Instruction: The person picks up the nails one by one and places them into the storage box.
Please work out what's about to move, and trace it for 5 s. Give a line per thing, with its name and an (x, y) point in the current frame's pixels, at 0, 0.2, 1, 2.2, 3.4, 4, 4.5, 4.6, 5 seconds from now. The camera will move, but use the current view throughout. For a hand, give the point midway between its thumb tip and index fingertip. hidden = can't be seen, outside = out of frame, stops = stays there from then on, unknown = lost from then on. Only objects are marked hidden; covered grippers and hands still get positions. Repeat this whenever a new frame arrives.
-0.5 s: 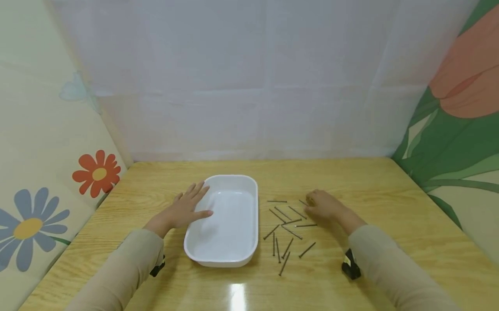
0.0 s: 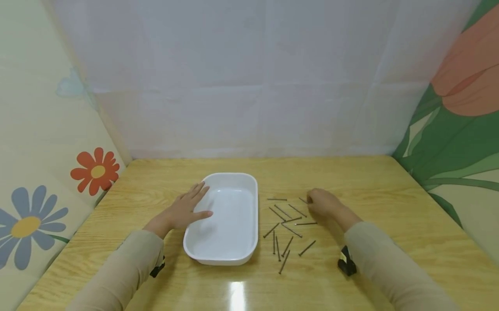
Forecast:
dark metal nail: (305, 202) (305, 202) (300, 198) (282, 194) (258, 192) (243, 194) (234, 201) (232, 203) (229, 210)
right hand: (314, 206) (315, 207) (309, 203) (290, 199) (266, 198) (251, 199) (243, 206) (241, 208) (238, 214)

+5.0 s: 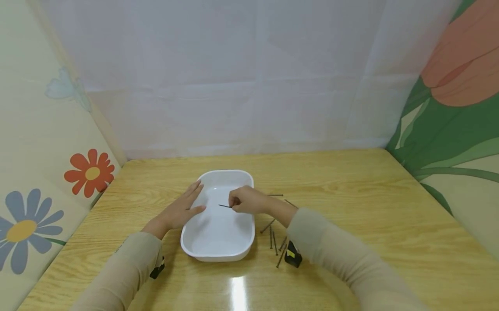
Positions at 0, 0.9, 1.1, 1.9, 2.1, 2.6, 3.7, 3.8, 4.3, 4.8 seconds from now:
dark metal nail: (226, 206) (223, 216) (223, 218) (224, 226) stops
right hand: (235, 210) (233, 218) (232, 219) (231, 224) (231, 225) (231, 224) (234, 212) (235, 209) (244, 201) (255, 195)

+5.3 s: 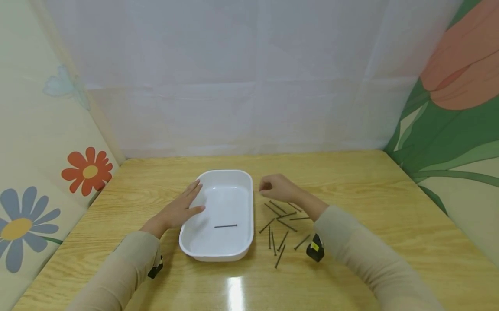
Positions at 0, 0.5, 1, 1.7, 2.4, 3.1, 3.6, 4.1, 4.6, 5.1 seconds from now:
dark metal nail: (272, 195) (272, 195) (272, 195) (268, 194) (268, 193) (262, 186) (252, 183) (242, 187) (232, 193) (227, 201)
right hand: (264, 194) (270, 193) (274, 193) (277, 199) (277, 197) (269, 190) (258, 188) (247, 192) (238, 198) (234, 205)

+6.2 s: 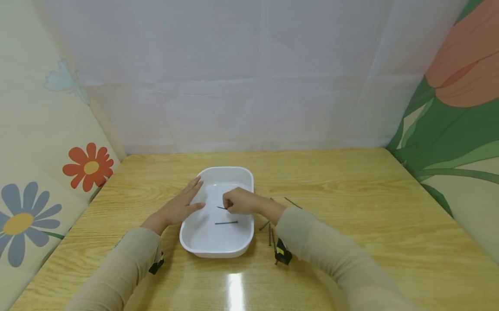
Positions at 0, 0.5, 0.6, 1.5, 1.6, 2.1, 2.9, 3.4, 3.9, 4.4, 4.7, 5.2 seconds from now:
dark metal nail: (223, 207) (221, 214) (221, 216) (224, 219) stops
right hand: (231, 212) (228, 217) (228, 217) (228, 219) (228, 219) (227, 214) (233, 201) (244, 198) (257, 198) (267, 198) (276, 199) (288, 201)

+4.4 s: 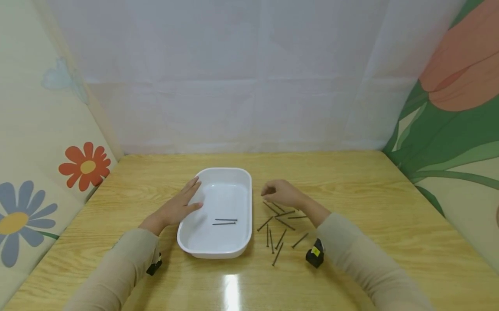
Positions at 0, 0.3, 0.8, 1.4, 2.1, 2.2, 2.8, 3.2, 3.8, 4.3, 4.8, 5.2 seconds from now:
dark metal nail: (292, 205) (292, 205) (290, 203) (288, 202) (288, 201) (286, 200) (274, 194) (262, 192) (248, 195) (240, 198) (229, 204) (226, 209)
right hand: (266, 198) (275, 199) (287, 201) (294, 205) (296, 205) (295, 205) (280, 199) (268, 196) (254, 201) (246, 203) (236, 209) (233, 214)

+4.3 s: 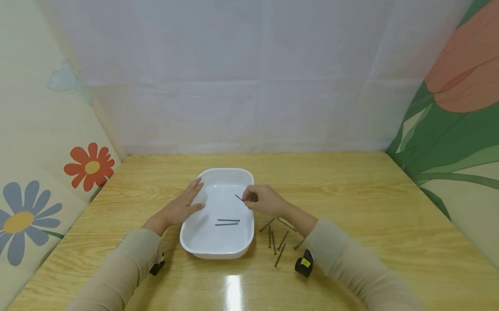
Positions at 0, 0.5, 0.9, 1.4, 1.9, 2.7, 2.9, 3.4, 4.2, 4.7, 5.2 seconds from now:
dark metal nail: (241, 199) (230, 205) (226, 209) (221, 218) (218, 227) (223, 233) (224, 233) (224, 234) (230, 233) stops
right hand: (247, 204) (236, 210) (234, 215) (229, 223) (226, 231) (231, 234) (231, 234) (232, 234) (226, 220) (238, 212) (247, 210)

